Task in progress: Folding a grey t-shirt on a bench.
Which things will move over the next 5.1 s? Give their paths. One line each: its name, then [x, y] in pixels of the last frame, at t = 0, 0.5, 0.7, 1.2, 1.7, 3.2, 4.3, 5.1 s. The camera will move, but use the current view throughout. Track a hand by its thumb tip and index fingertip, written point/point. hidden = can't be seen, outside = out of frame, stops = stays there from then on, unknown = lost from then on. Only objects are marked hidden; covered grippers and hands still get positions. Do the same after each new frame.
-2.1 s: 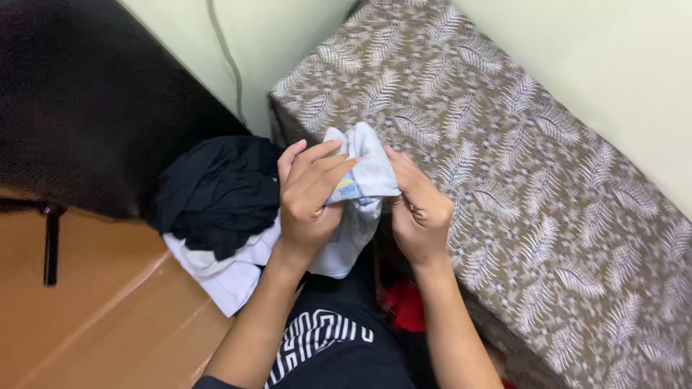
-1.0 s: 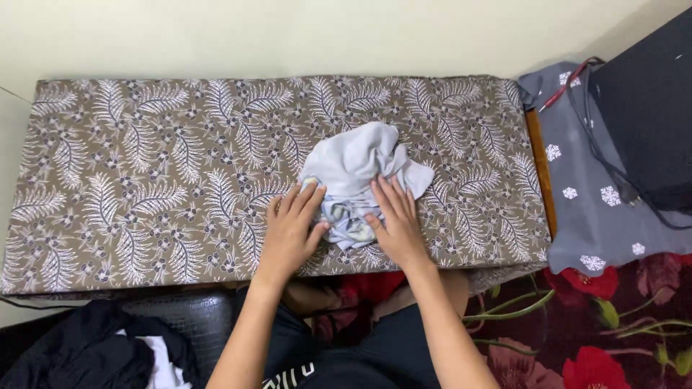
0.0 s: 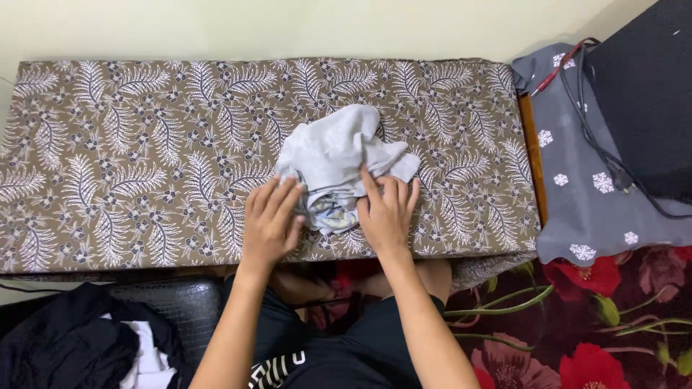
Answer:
light grey t-shirt: [341, 168] [335, 161] [334, 162] [348, 176] [304, 166] [274, 149] [272, 164] [280, 157]
left hand: [304, 215]/[304, 186] [284, 191]/[279, 169] [275, 182]/[272, 151] [295, 179]/[288, 145] [206, 137]/[196, 128] [232, 225]/[223, 225] [209, 212]/[194, 208] [254, 215]/[233, 187]
right hand: [363, 197]/[371, 162] [360, 178]/[365, 161] [314, 177]/[341, 129] [403, 194]/[400, 191] [371, 166]/[372, 158] [381, 195]/[385, 186] [271, 235]/[269, 208] [350, 193]/[363, 159]

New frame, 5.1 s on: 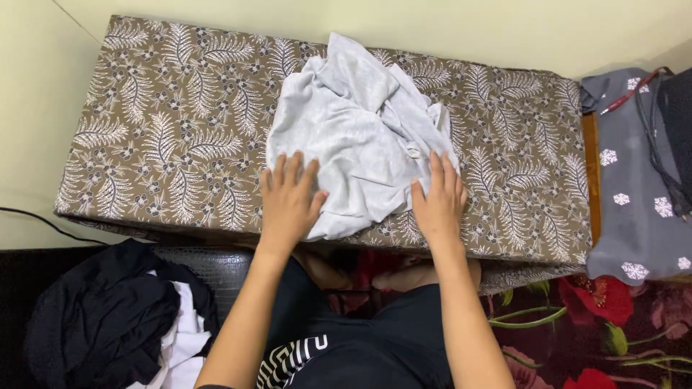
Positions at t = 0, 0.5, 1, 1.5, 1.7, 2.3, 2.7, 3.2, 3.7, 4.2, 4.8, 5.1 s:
light grey t-shirt: [357, 140] [359, 137] [363, 142] [364, 136] [363, 132] [351, 134] [349, 161] [357, 146] [359, 133] [351, 129] [353, 144] [353, 137]
left hand: [324, 192]/[310, 162] [305, 178]/[304, 170] [320, 201]/[310, 200] [317, 174]/[313, 175] [311, 186]/[297, 178] [304, 208]/[297, 203] [294, 234]/[289, 245] [282, 208]/[279, 204] [380, 221]/[380, 197] [379, 198]/[378, 186] [396, 197]/[397, 180] [396, 195]/[399, 166]
right hand: [415, 184]/[435, 154] [443, 176]/[446, 169] [371, 224]/[374, 198] [342, 200]/[340, 188] [342, 203]/[338, 187] [338, 226]/[342, 200] [379, 254]/[376, 252] [386, 216]/[386, 203] [399, 206]/[402, 198] [442, 185]/[430, 166] [483, 205]/[485, 207] [445, 173]/[466, 154]

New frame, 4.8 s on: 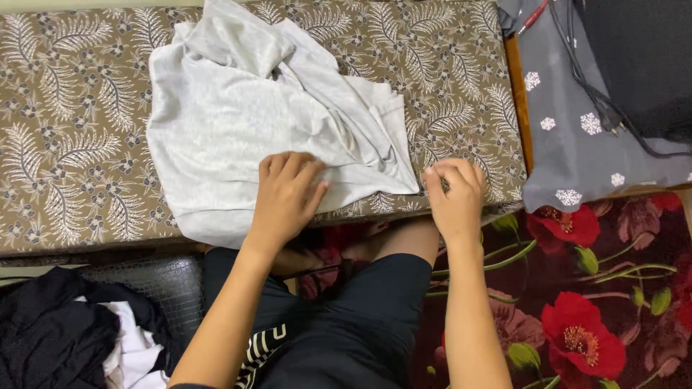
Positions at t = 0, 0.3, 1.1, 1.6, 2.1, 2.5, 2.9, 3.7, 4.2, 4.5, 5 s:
light grey t-shirt: [265, 130] [266, 120] [289, 127] [292, 129] [289, 124] [285, 122] [290, 123] [303, 129] [293, 133] [297, 134] [222, 139]
left hand: [326, 185]/[324, 166] [329, 180]/[326, 147] [358, 189]/[357, 164] [373, 185]/[369, 180] [366, 196]/[367, 175] [354, 193]/[354, 184] [337, 196]/[328, 179] [196, 193]/[180, 191] [176, 181]/[164, 177] [190, 159]/[168, 144] [3, 148]/[4, 157]
right hand: [427, 174]/[430, 176] [383, 143]/[403, 117] [461, 170]/[484, 138] [494, 139]/[493, 141] [460, 176]/[471, 156] [472, 169]/[473, 157] [407, 189]/[410, 183] [286, 218]/[284, 201] [267, 208]/[268, 192] [263, 158]/[261, 117] [196, 143]/[188, 133]

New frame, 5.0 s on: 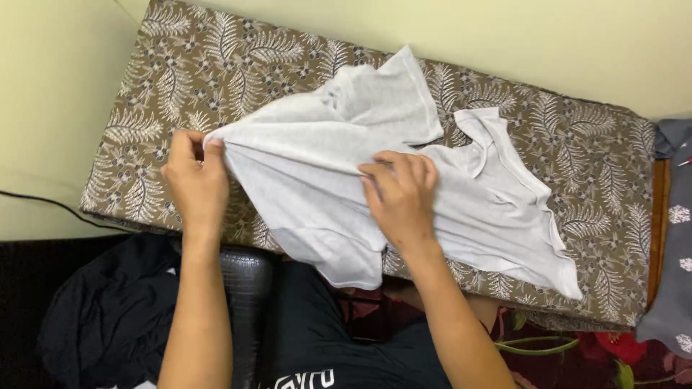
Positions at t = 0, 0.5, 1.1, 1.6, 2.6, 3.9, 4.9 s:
light grey t-shirt: [395, 184] [387, 184] [396, 216] [407, 206] [402, 210] [410, 191] [413, 183]
left hand: [216, 139]/[210, 144] [263, 224]/[242, 227] [239, 244]/[236, 257] [284, 236]/[260, 212] [235, 229]/[214, 219] [391, 185]/[400, 156] [407, 80]/[396, 57]
right hand: [369, 180]/[368, 171] [354, 273]/[355, 262] [321, 320]/[321, 312] [339, 273]/[342, 270] [347, 290]/[347, 280] [466, 203]/[463, 186] [545, 109]/[547, 100]

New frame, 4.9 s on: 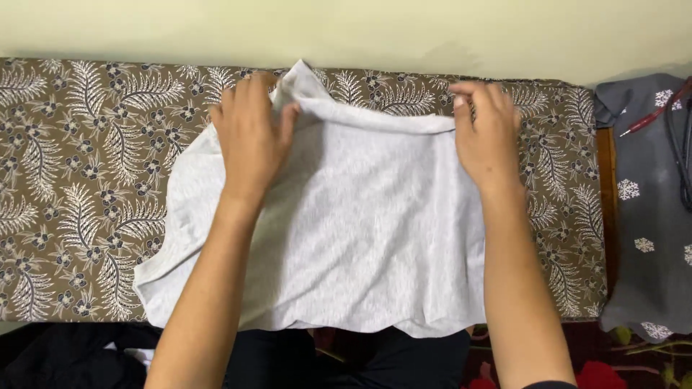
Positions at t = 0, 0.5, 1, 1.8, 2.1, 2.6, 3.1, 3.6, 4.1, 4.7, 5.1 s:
light grey t-shirt: [330, 216] [337, 212] [333, 210] [330, 206] [337, 195] [342, 197] [349, 213] [346, 228] [365, 224] [351, 230] [364, 221]
left hand: [293, 106]/[270, 84] [384, 162]/[388, 123] [382, 159]/[372, 122] [398, 125]/[399, 117] [407, 97]/[399, 98] [429, 141]/[432, 118] [439, 227]/[444, 194] [452, 249]/[453, 221] [484, 303]/[491, 263] [478, 300]/[487, 289] [424, 305]/[431, 277]
right hand: [456, 102]/[458, 92] [479, 150]/[477, 121] [512, 142]/[512, 139] [461, 131]/[465, 124] [545, 102]/[543, 105] [493, 126]/[516, 107] [528, 191]/[527, 178] [519, 272]/[522, 266] [550, 295]/[558, 280] [542, 300]/[548, 296] [480, 300]/[500, 283]

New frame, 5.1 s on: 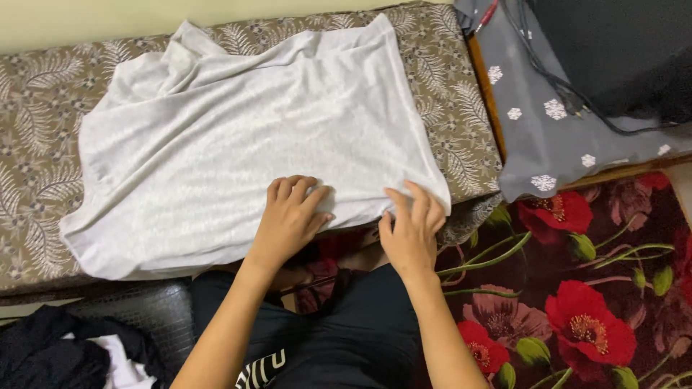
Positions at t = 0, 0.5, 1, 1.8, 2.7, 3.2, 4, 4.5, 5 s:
light grey t-shirt: [259, 149] [249, 139] [244, 142] [257, 149] [246, 165] [242, 166] [230, 160] [227, 145] [231, 167]
left hand: [329, 218]/[327, 188] [288, 227]/[289, 219] [215, 240]/[202, 223] [113, 262]/[99, 265] [81, 268]/[74, 276] [92, 172]/[84, 158] [71, 149]/[61, 154] [70, 117]/[58, 123] [106, 75]/[77, 47]
right hand: [387, 213]/[396, 190] [355, 221]/[356, 218] [286, 247]/[280, 238] [196, 255]/[188, 248] [189, 263]/[180, 263] [165, 178]/[152, 165] [111, 106]/[113, 93] [127, 67]/[105, 62] [169, 66]/[171, 47]

